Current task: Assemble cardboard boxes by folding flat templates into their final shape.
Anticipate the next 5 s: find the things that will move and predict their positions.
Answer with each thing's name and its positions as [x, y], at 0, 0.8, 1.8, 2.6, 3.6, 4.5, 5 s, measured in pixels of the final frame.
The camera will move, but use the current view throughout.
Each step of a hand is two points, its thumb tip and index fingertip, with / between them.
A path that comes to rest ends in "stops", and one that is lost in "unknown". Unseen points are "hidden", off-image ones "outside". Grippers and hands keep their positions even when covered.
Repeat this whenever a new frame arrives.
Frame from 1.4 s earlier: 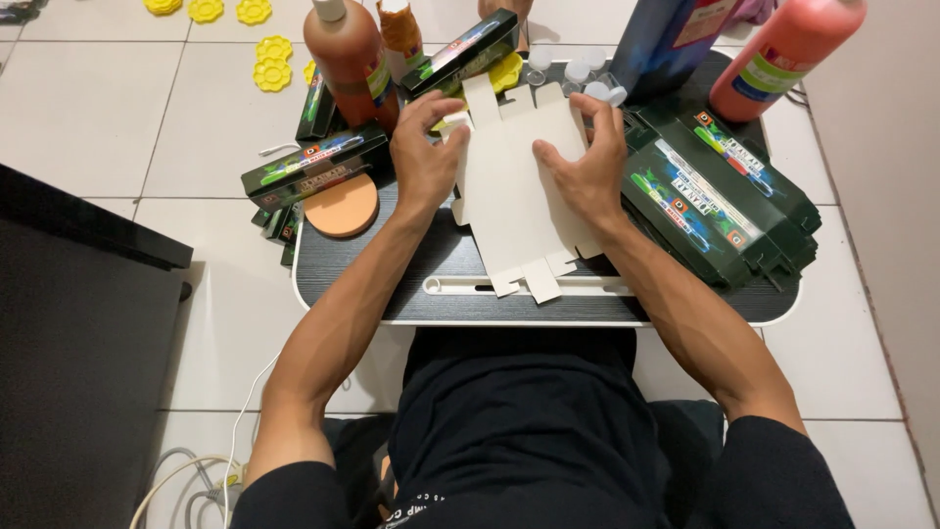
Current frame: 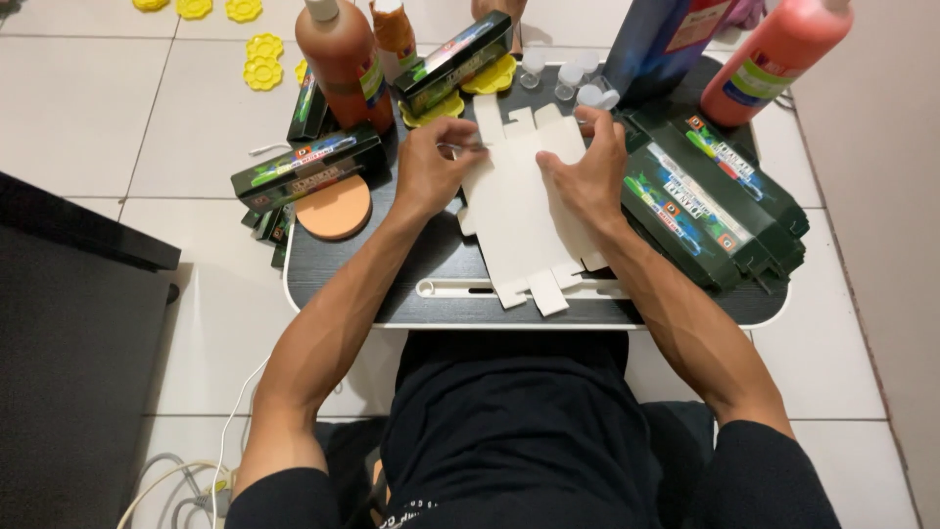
white cardboard box template: [529, 206] [507, 215] [520, 217] [520, 221] [520, 222] [515, 203] [518, 199]
left hand: [489, 152]/[476, 125] [470, 129]/[465, 121] [462, 154]/[461, 140] [493, 188]/[484, 170] [497, 194]/[483, 167] [463, 117]/[464, 106] [499, 133]/[489, 118]
right hand: [545, 158]/[581, 112] [488, 177]/[505, 149] [487, 209]/[500, 184] [497, 203]/[505, 156] [490, 206]/[503, 162] [500, 159]/[569, 91] [556, 125]/[568, 108]

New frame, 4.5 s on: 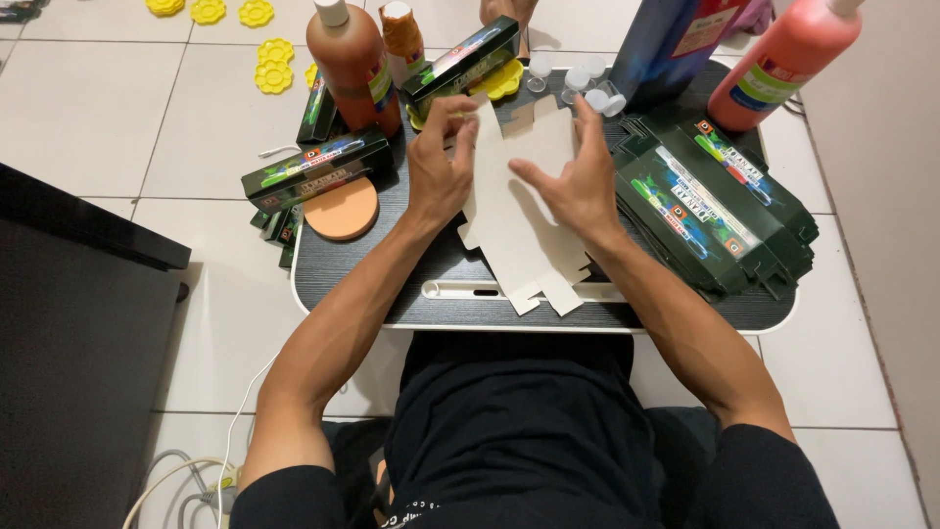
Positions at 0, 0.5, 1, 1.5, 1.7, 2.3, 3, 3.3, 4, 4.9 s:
white cardboard box template: [523, 207] [526, 204] [524, 212] [522, 211] [522, 207] [529, 233] stops
left hand: [473, 122]/[474, 110] [508, 138]/[499, 122] [496, 146]/[496, 159] [494, 129]/[487, 120] [488, 134]/[458, 94] [496, 151]/[497, 129] [495, 155]/[502, 150] [501, 173]/[500, 156] [496, 155]/[493, 146] [497, 173]/[473, 122]
right hand: [509, 164]/[579, 96] [565, 130]/[578, 114] [561, 137]/[567, 118] [563, 136]/[569, 120] [565, 128]/[572, 130] [514, 180]/[517, 159] [506, 201]/[509, 177] [504, 199]/[509, 178] [501, 206]/[511, 165] [510, 206]/[523, 149]

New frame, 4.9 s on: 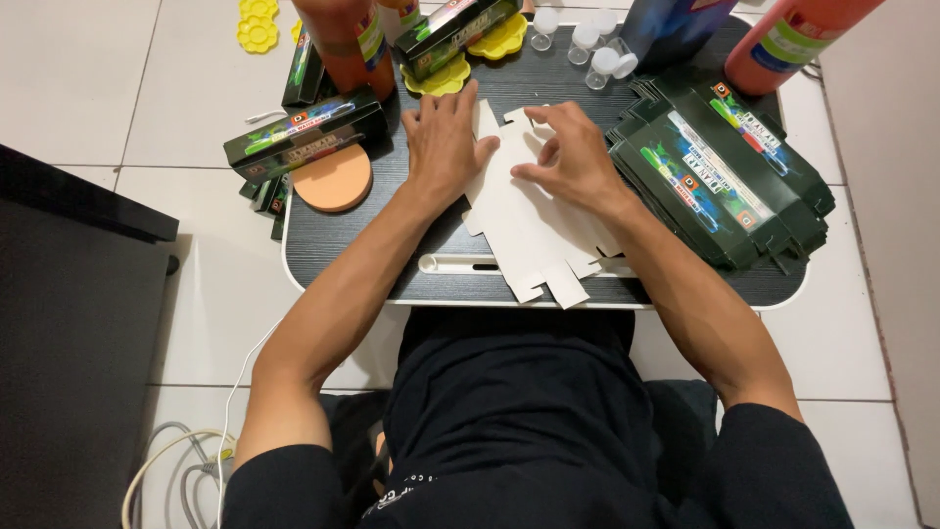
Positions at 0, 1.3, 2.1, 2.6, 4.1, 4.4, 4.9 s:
white cardboard box template: [530, 207] [533, 206] [527, 206] [525, 208] [524, 206] [523, 189] [519, 184]
left hand: [498, 139]/[472, 82] [504, 141]/[497, 144] [515, 140]/[505, 87] [521, 160]/[516, 140] [512, 140]/[507, 138] [497, 93]/[490, 101] [500, 79]/[499, 74]
right hand: [512, 174]/[526, 111] [523, 180]/[525, 115] [516, 177]/[529, 147] [529, 172]/[536, 140] [513, 190]/[525, 127] [530, 136]/[578, 72] [539, 127]/[558, 105]

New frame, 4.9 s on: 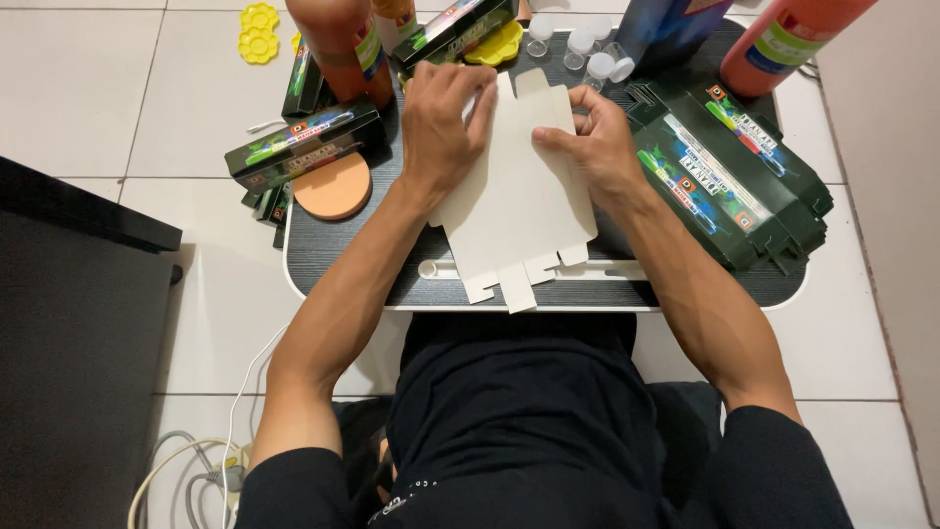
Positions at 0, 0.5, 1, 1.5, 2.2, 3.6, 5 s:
white cardboard box template: [514, 188] [514, 189] [510, 199] [511, 198] [509, 190] [500, 214] [501, 203]
left hand: [493, 85]/[492, 80] [515, 112]/[493, 122] [517, 124]/[498, 132] [510, 116]/[512, 80] [525, 111]/[529, 81] [535, 117]/[520, 95] [544, 135]/[521, 95]
right hand: [533, 132]/[551, 110] [532, 132]/[559, 116] [527, 139]/[554, 120] [528, 137]/[552, 114] [530, 128]/[547, 114] [514, 142]/[557, 148] [530, 130]/[537, 129]

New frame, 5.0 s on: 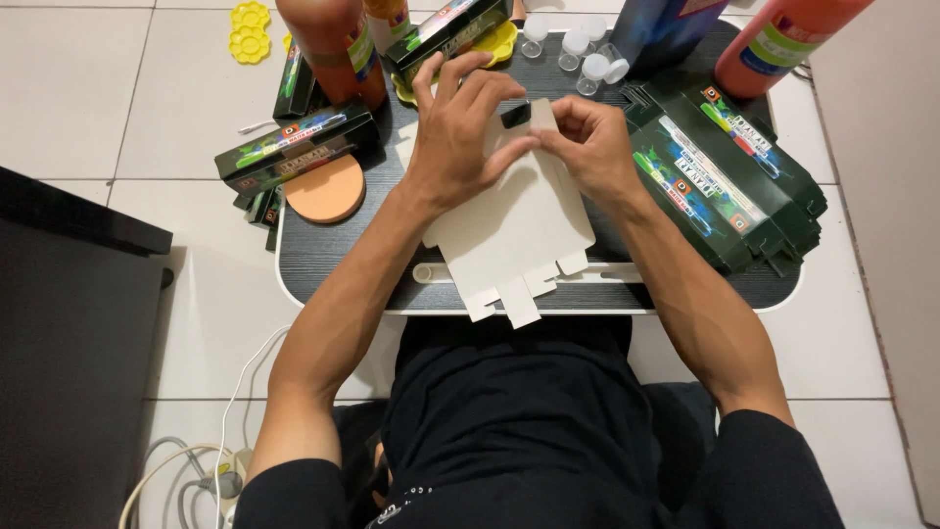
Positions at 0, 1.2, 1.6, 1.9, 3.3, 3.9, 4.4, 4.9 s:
white cardboard box template: [499, 204] [573, 60] [542, 112] [519, 176] [494, 211] [506, 213] [492, 197] [503, 189]
left hand: [542, 136]/[518, 96] [472, 73]/[433, 43] [429, 62]/[384, 21] [473, 96]/[457, 36] [516, 120]/[509, 122] [532, 130]/[527, 113] [493, 90]/[492, 92] [517, 104]/[508, 83]
right hand: [528, 131]/[535, 130] [651, 85]/[689, 33] [793, 37]/[654, 6] [565, 127]/[550, 102] [531, 114]/[537, 126] [543, 106]/[547, 122] [516, 142]/[513, 112] [523, 131]/[518, 114]

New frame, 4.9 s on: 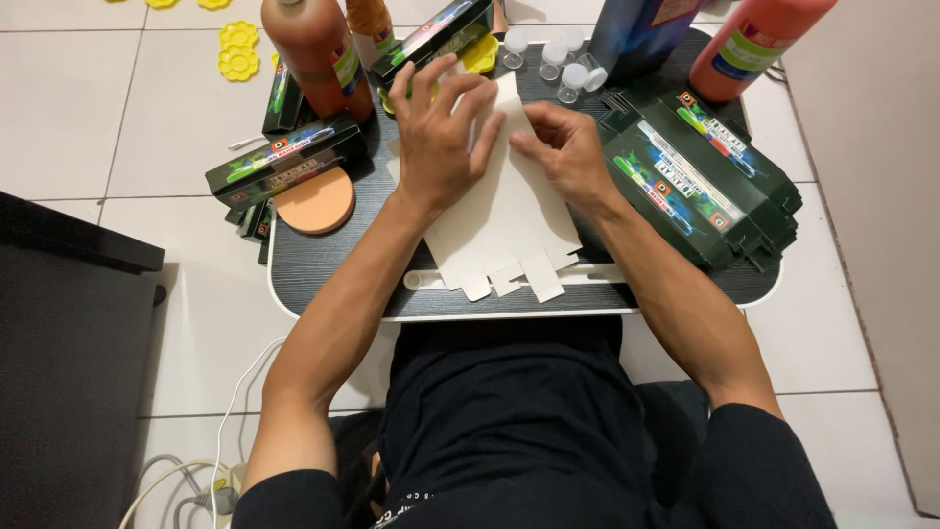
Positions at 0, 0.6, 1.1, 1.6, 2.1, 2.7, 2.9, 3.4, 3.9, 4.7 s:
white cardboard box template: [492, 194] [496, 218] [501, 216] [499, 194] [503, 192] [507, 202] [506, 203] [506, 207] [498, 204] [504, 199]
left hand: [503, 111]/[493, 91] [523, 131]/[504, 130] [539, 134]/[517, 99] [480, 110]/[455, 40] [475, 100]/[473, 78] [506, 126]/[485, 129] [507, 127]/[488, 129] [511, 133]/[491, 130] [501, 119]/[485, 124] [494, 122]/[481, 104]
right hand: [509, 137]/[504, 121] [520, 119]/[530, 128] [524, 120]/[532, 133] [531, 108]/[556, 91] [524, 127]/[554, 56] [523, 124]/[548, 65] [513, 131]/[541, 64] [508, 135]/[539, 71] [508, 125]/[532, 79] [520, 123]/[541, 64]

